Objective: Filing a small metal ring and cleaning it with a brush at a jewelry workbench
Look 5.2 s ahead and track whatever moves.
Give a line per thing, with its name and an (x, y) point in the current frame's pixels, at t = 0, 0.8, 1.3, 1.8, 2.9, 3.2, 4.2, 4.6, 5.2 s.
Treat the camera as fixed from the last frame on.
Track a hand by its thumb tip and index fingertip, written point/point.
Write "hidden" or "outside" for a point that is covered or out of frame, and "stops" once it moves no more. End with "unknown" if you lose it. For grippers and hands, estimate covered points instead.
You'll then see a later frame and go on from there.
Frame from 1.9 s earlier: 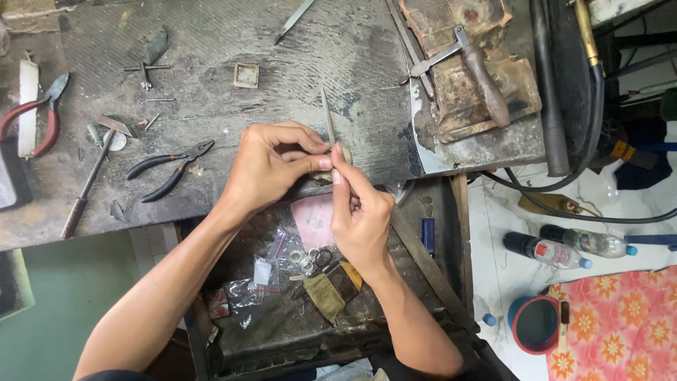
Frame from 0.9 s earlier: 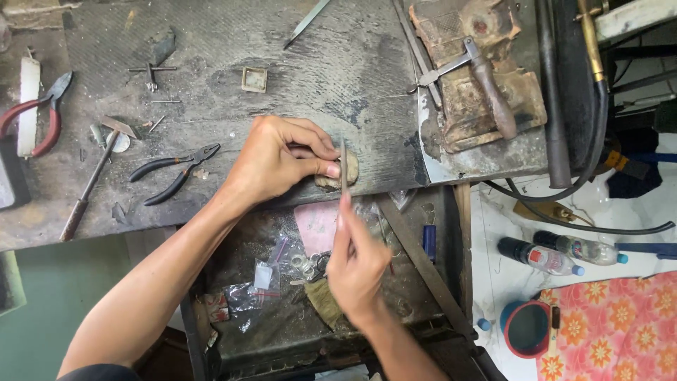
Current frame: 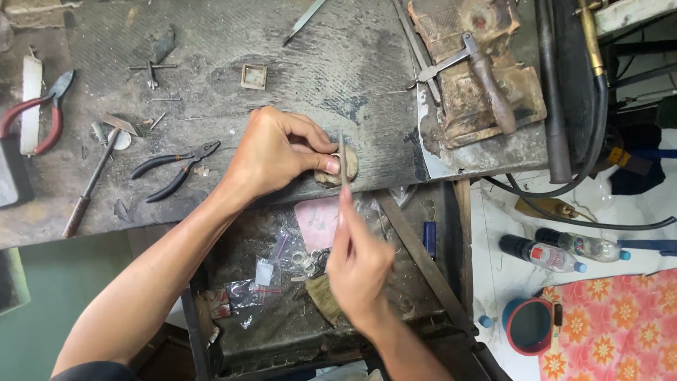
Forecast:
thin metal hand file: (343, 170) (336, 145) (337, 138) (345, 172) (340, 134) (342, 178) (346, 159) (343, 182) (340, 159)
right hand: (341, 219)/(338, 196) (348, 187)/(334, 167) (342, 188)/(335, 165) (334, 215)/(333, 194) (337, 186)/(332, 171) (328, 217)/(326, 202) (335, 204)/(333, 186) (332, 216)/(331, 198) (332, 202)/(330, 184)

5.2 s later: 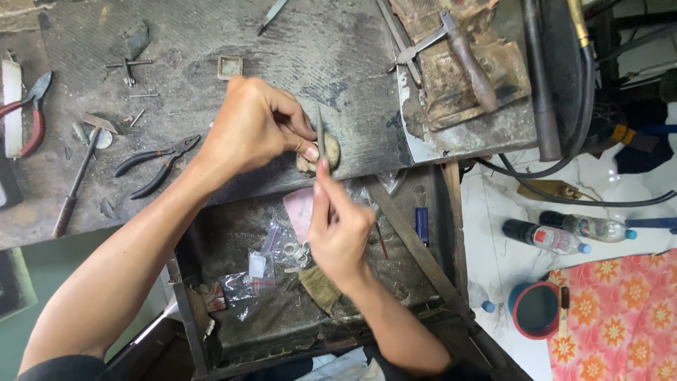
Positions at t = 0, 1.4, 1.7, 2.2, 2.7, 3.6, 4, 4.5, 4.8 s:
thin metal hand file: (320, 143) (323, 175) (324, 172) (325, 152) (315, 133) (324, 180) (324, 180) (341, 165) (336, 187)
right hand: (315, 187)/(312, 169) (318, 215)/(313, 202) (316, 214)/(314, 195) (322, 191)/(315, 180) (328, 179)/(314, 166) (318, 219)/(309, 211) (320, 214)/(312, 205) (344, 211)/(346, 180) (344, 233)/(349, 202)

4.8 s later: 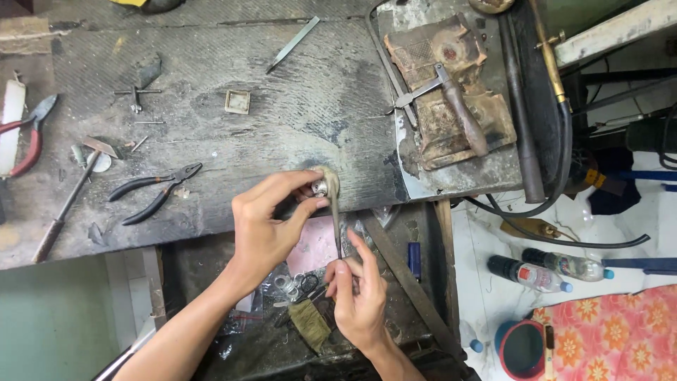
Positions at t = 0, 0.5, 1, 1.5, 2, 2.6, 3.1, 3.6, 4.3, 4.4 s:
thin metal hand file: (335, 219) (338, 214) (331, 202) (325, 170) (322, 165) (330, 215) (332, 212) (330, 198) (328, 193) (334, 219)
left hand: (325, 196)/(320, 177) (313, 193)/(324, 183) (321, 187)/(321, 174) (324, 190)/(318, 180) (326, 187)/(313, 185) (325, 188)/(312, 186) (328, 188)/(312, 185) (324, 188)/(310, 184) (319, 189)/(307, 175) (321, 191)/(309, 175)
right hand: (342, 266)/(347, 234) (347, 256)/(346, 240) (333, 240)/(334, 219) (325, 214)/(326, 193) (332, 212)/(328, 191) (327, 252)/(330, 237) (331, 248)/(329, 243) (334, 236)/(333, 224) (344, 238)/(332, 223) (342, 259)/(332, 253)

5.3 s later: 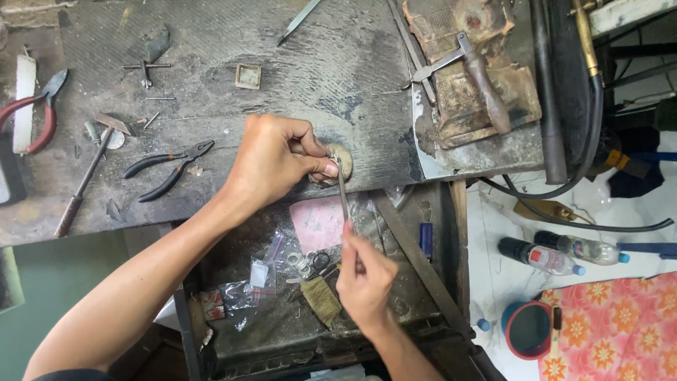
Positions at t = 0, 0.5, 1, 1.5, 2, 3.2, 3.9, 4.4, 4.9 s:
thin metal hand file: (344, 201) (338, 203) (333, 199) (340, 173) (335, 142) (337, 160) (333, 199) (342, 161) (339, 145)
left hand: (339, 170)/(314, 167) (333, 174)/(320, 159) (331, 171)/(319, 160) (328, 170)/(317, 156) (332, 169)/(320, 157) (337, 167)/(324, 154) (338, 165)/(313, 157) (340, 166)/(315, 157) (334, 165)/(320, 152)
right hand: (342, 241)/(338, 235) (334, 239)/(326, 235) (322, 237)/(314, 233) (331, 215)/(325, 201) (345, 190)/(332, 174) (345, 204)/(331, 191) (320, 244)/(322, 224) (334, 213)/(330, 190) (346, 200)/(338, 174)

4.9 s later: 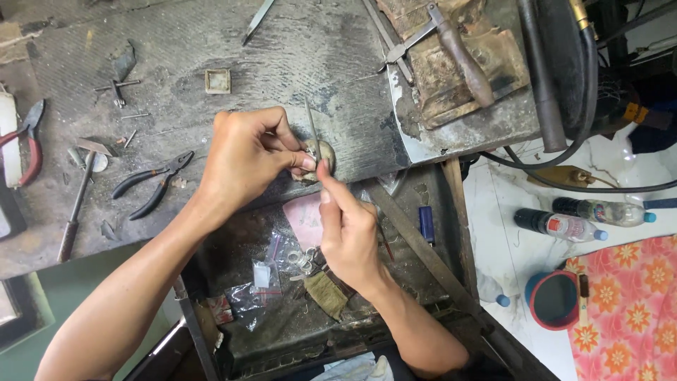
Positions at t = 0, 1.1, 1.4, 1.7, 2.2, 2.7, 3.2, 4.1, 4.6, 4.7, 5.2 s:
thin metal hand file: (315, 142) (320, 155) (319, 194) (321, 184) (322, 193) (333, 176) (326, 183) (320, 155) (314, 145) (324, 176) (327, 189)
left hand: (313, 163)/(296, 152) (317, 166)/(300, 155) (312, 165)/(298, 157) (316, 165)/(300, 155) (314, 161)/(285, 155) (317, 166)/(315, 155) (318, 162)/(306, 154) stops
right hand: (330, 197)/(318, 171) (324, 207)/(314, 186) (317, 246)/(310, 228) (317, 232)/(308, 215) (322, 239)/(317, 220) (343, 225)/(340, 194) (333, 228)/(329, 205) (330, 210)/(320, 189) (329, 197)/(321, 172) (329, 224)/(323, 202) (334, 238)/(319, 227)

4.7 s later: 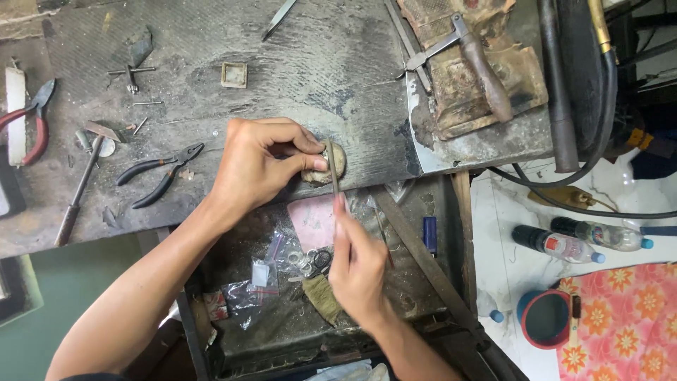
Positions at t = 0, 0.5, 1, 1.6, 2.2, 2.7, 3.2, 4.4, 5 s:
thin metal hand file: (334, 178) (335, 190) (330, 153) (334, 181) (330, 156) (330, 144) (334, 189) (337, 185) (328, 150)
right hand: (335, 226)/(331, 203) (339, 241)/(324, 229) (334, 205)/(322, 184) (341, 231)/(330, 212) (339, 212)/(328, 192) (338, 206)/(327, 180) (337, 246)/(329, 222) (346, 235)/(334, 217) (336, 203)/(326, 178)

